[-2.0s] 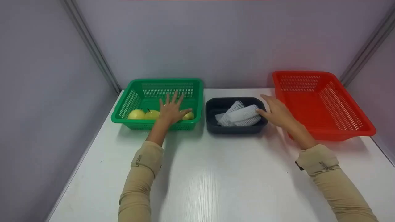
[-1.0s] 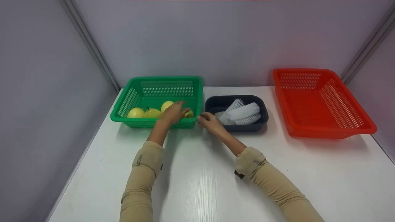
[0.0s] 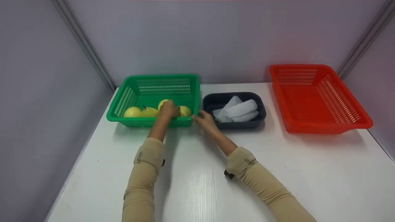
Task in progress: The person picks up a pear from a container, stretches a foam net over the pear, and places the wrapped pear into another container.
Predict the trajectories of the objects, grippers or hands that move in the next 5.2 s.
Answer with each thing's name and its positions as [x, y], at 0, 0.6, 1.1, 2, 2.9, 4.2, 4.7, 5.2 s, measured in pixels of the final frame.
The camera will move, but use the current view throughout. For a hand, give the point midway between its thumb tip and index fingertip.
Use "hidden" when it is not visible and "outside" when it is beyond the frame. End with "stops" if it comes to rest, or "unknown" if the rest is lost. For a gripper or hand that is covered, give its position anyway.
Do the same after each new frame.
yellow pear: [185, 112] [185, 111] [185, 110] [185, 104] stops
left hand: [176, 108] [183, 108] [185, 110] [183, 100] [182, 98] [184, 96] [186, 102] [184, 101]

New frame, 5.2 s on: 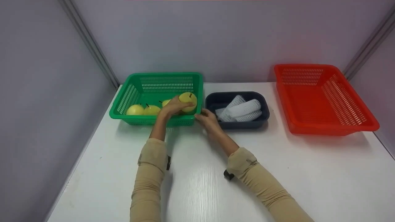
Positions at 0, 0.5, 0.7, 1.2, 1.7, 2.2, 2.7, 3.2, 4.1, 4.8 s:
yellow pear: [188, 102] [186, 99] [186, 98] [187, 95] [202, 100] [218, 110] [230, 121] [235, 136] [237, 149] [238, 153]
left hand: [186, 99] [185, 96] [185, 95] [186, 92] [201, 96] [217, 107] [227, 120] [230, 137] [233, 148] [234, 152]
right hand: [195, 112] [195, 112] [195, 112] [201, 109] [215, 104] [226, 110] [236, 121] [240, 135] [240, 146] [242, 149]

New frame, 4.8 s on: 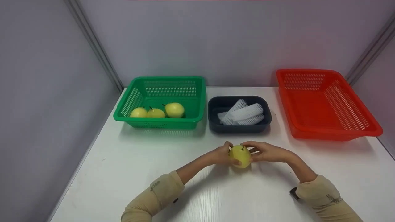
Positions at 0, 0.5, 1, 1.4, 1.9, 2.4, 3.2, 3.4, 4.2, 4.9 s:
white foam net sleeve: [246, 112] [246, 112] [246, 112] [246, 112] [246, 112] [244, 113] [243, 115] [243, 115] [248, 103] [254, 106]
left hand: [236, 156] [236, 155] [232, 147] [218, 133] [214, 125] [211, 120] stops
right hand: [244, 153] [245, 154] [247, 152] [249, 143] [253, 119] [249, 112] [247, 115] [248, 113] [252, 102] [258, 107]

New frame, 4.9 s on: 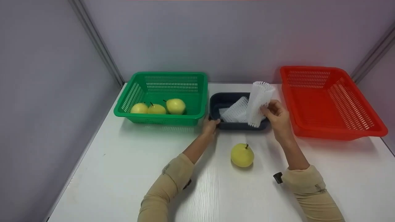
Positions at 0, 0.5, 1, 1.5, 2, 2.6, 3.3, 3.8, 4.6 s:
white foam net sleeve: [259, 104] [261, 111] [260, 112] [259, 113] [256, 119] [251, 120] [250, 126] [254, 131] [251, 134]
left hand: [212, 117] [214, 116] [221, 117] [246, 132] [247, 134] [246, 128] [247, 130] [243, 136] [236, 136]
right hand: [261, 105] [263, 112] [262, 114] [260, 114] [259, 117] [256, 130] [256, 132] [262, 128] [261, 136]

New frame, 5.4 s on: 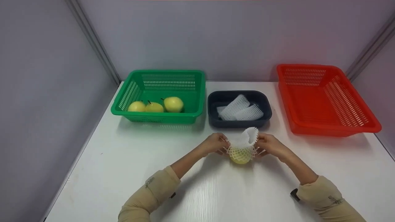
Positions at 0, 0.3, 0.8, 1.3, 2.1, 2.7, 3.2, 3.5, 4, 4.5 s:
yellow pear: [241, 154] [241, 154] [241, 154] [241, 154] [241, 154] [241, 152] [241, 127] [244, 115] [244, 113] [242, 112]
white foam net sleeve: [243, 144] [241, 145] [243, 144] [243, 145] [243, 148] [242, 149] [243, 123] [244, 111] [244, 109] [243, 108]
left hand: [228, 144] [227, 143] [238, 145] [237, 149] [238, 151] unknown
right hand: [252, 144] [252, 143] [246, 147] [245, 150] [244, 151] [244, 153] [247, 130] [250, 116] [250, 114] [250, 112]

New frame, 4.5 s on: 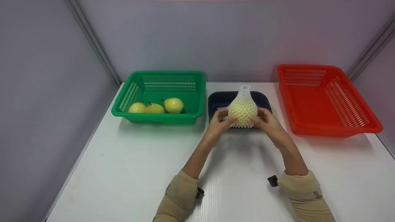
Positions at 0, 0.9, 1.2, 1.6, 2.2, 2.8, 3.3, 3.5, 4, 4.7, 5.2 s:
yellow pear: [243, 113] [241, 110] [238, 108] [239, 114] [241, 117] [240, 121] [237, 119] [237, 117] [248, 112] [245, 118] [244, 115]
white foam net sleeve: [243, 109] [241, 105] [239, 103] [240, 109] [241, 113] [240, 118] [238, 118] [237, 113] [248, 108] [244, 113] [243, 110]
left hand: [232, 113] [227, 109] [226, 108] [229, 113] [233, 119] [235, 121] [233, 120] [234, 119] [231, 116] [234, 121] [238, 114]
right hand: [251, 113] [254, 110] [253, 109] [254, 111] [254, 114] [250, 117] [247, 119] [246, 119] [260, 111] [257, 113] [257, 107]

